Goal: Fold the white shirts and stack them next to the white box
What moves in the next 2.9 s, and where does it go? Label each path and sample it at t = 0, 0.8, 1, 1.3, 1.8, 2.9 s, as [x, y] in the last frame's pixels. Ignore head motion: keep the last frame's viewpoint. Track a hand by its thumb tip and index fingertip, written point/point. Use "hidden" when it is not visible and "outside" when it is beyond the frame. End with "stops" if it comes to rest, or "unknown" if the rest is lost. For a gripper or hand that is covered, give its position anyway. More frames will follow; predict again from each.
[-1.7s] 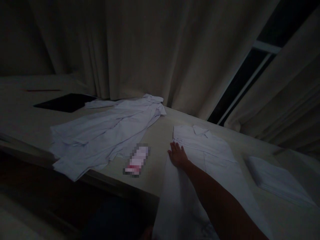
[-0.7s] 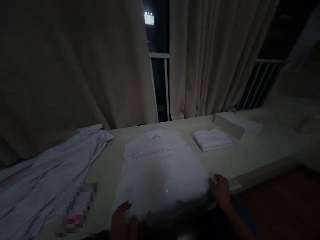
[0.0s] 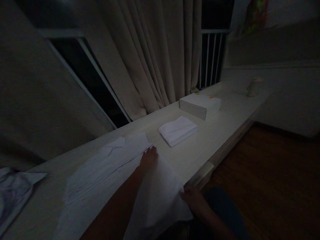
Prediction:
white collared shirt: [122, 187] [128, 177] [126, 181] [119, 202] [108, 224] [115, 225]
left hand: [157, 153]/[156, 148] [158, 148]/[156, 143] [158, 148]/[154, 142] [137, 231]/[140, 231] outside outside
right hand: [181, 192]/[182, 197] [188, 191]/[185, 189] [185, 190]/[183, 188] [182, 196]/[182, 189] [179, 212]/[182, 198] outside

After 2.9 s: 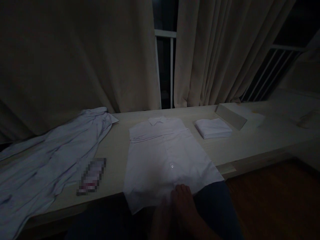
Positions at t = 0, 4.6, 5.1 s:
white collared shirt: [166, 161] [157, 148] [158, 146]
left hand: [170, 204]/[169, 198] [131, 130]/[128, 133] [131, 135]/[126, 136]
right hand: [174, 199]/[173, 197] [182, 122]/[182, 123] [188, 128]/[190, 126]

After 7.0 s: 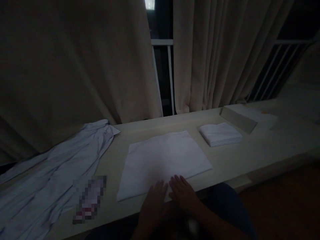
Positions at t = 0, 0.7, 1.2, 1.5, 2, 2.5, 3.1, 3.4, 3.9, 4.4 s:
left hand: [168, 203]/[168, 186] [167, 201]/[167, 186] [167, 206]/[168, 190] [183, 192]/[180, 176] [155, 177]/[148, 168] [144, 179]/[132, 173] [150, 177]/[138, 171] stops
right hand: [172, 194]/[170, 183] [200, 178]/[208, 166] [196, 178]/[198, 166] [190, 180]/[189, 168] [189, 181]/[188, 168] [190, 181]/[190, 169] [164, 186]/[166, 170] [162, 184]/[162, 170] [198, 161]/[198, 153] [199, 162]/[198, 153]

